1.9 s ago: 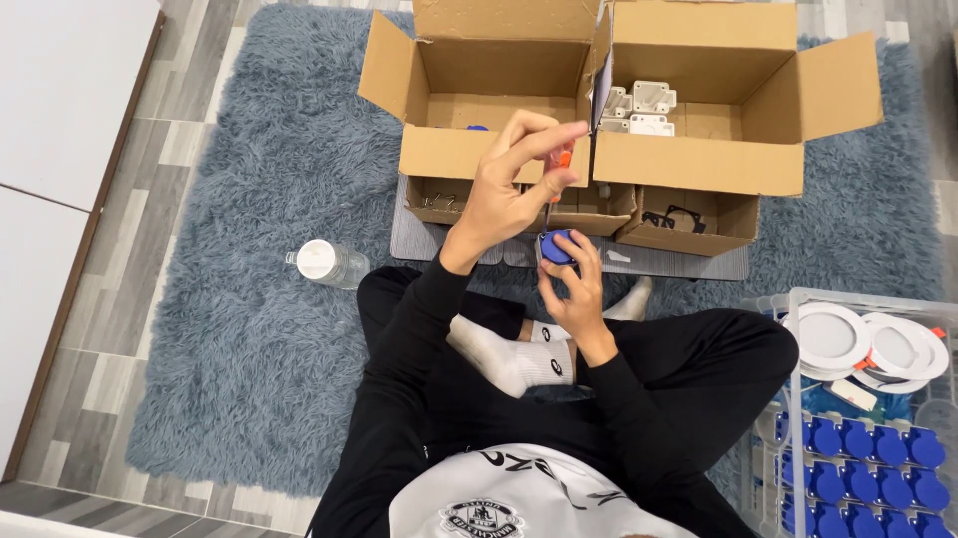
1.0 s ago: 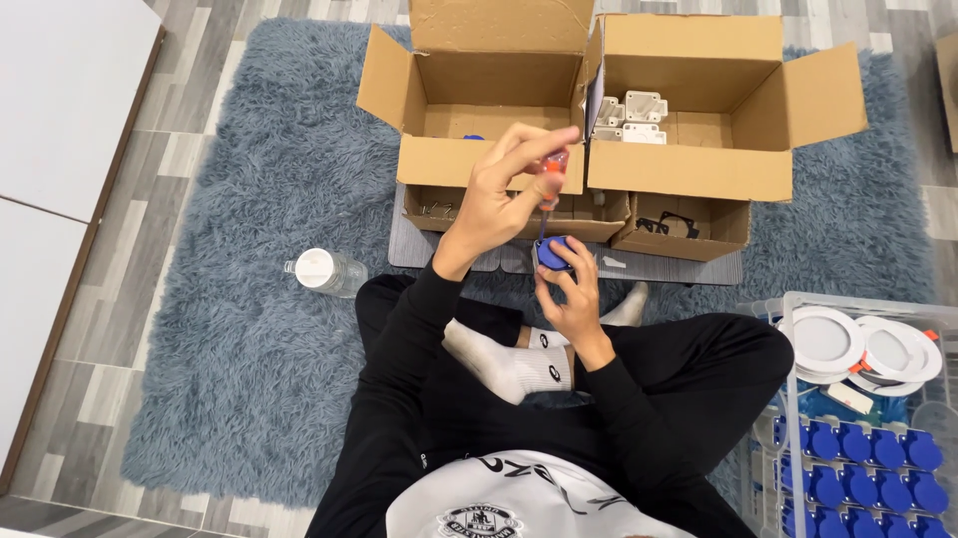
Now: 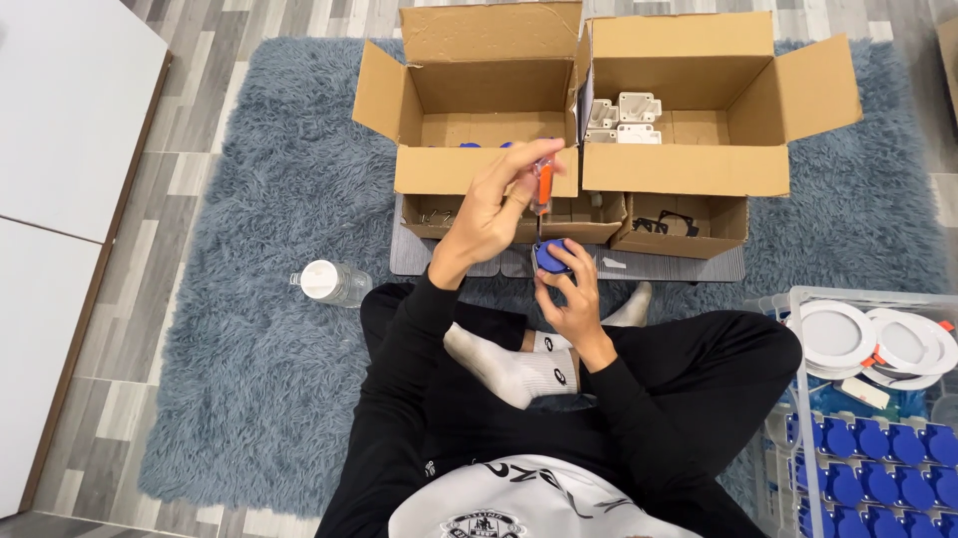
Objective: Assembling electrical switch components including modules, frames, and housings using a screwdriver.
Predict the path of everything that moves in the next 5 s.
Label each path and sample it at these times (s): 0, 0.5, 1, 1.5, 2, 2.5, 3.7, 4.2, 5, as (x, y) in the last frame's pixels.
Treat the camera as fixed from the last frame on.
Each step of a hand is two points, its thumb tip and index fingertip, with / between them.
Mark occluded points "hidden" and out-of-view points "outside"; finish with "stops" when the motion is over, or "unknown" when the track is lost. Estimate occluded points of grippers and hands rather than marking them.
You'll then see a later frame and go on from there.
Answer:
orange-handled screwdriver: (542, 190) (541, 188) (533, 186) (531, 190) (528, 188) (535, 192) (519, 188) (451, 224) (517, 371)
white socket housing with blue cap: (552, 257) (553, 258) (553, 257) (552, 258) (553, 257) (553, 258) (549, 256) (548, 255) (560, 277)
left hand: (538, 181)/(565, 144) (549, 195)/(556, 143) (550, 194)/(547, 138) (529, 182)/(547, 135) (529, 182)/(541, 134) (534, 188)/(546, 142) (541, 201)/(521, 131) (507, 243)/(472, 175) (527, 370)/(535, 384)
right hand: (536, 276)/(538, 271) (537, 276)/(537, 272) (538, 276)/(538, 272) (537, 276)/(537, 272) (537, 275)/(537, 271) (537, 275)/(537, 271) (534, 274)/(534, 269) (532, 277)/(537, 269) (546, 289)/(570, 255)

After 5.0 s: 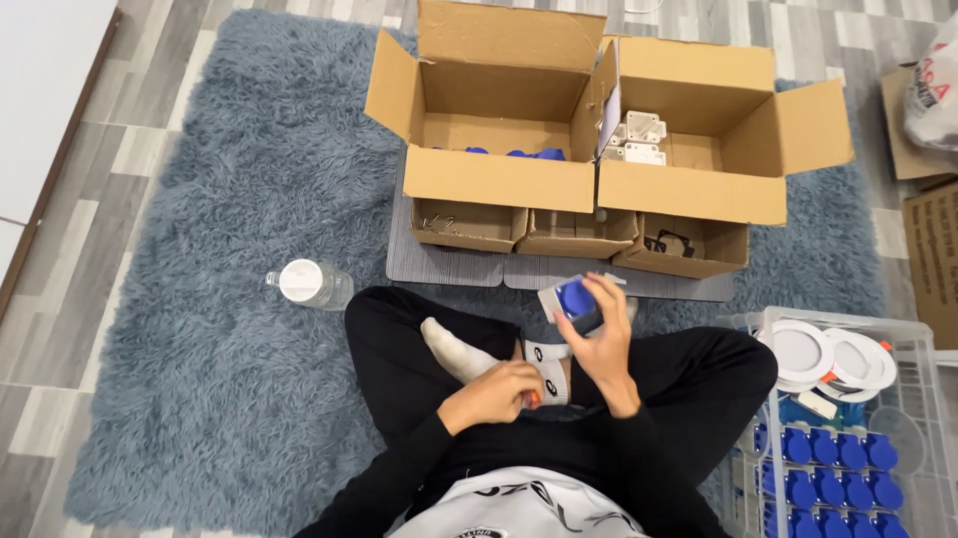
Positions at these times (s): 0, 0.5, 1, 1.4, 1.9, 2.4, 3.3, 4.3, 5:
orange-handled screwdriver: (531, 398) (561, 387) stops
white socket housing with blue cap: (570, 300) (545, 357) stops
left hand: (524, 390)/(533, 405) (510, 345)/(529, 337) (512, 343)/(528, 336) (531, 375)/(531, 327) (529, 364)/(538, 342) (525, 356)/(536, 339) (536, 378)/(528, 330) (537, 374)/(534, 333) (542, 387)/(537, 332)
right hand: (555, 311)/(583, 279) (540, 378)/(554, 342) (534, 383)/(542, 353) (553, 367)/(554, 334) (539, 386)/(551, 336) (541, 383)/(547, 346) (544, 374)/(549, 338) (546, 369)/(552, 328) (540, 370)/(546, 335)

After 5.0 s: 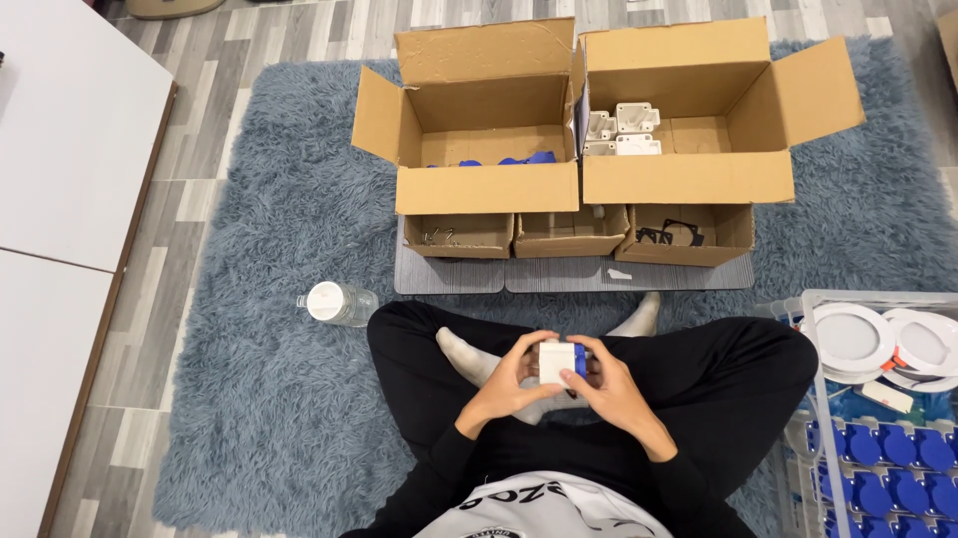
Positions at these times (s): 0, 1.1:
left hand: (563, 391)/(555, 335) (564, 370)/(568, 346)
right hand: (563, 373)/(568, 338) (574, 396)/(573, 359)

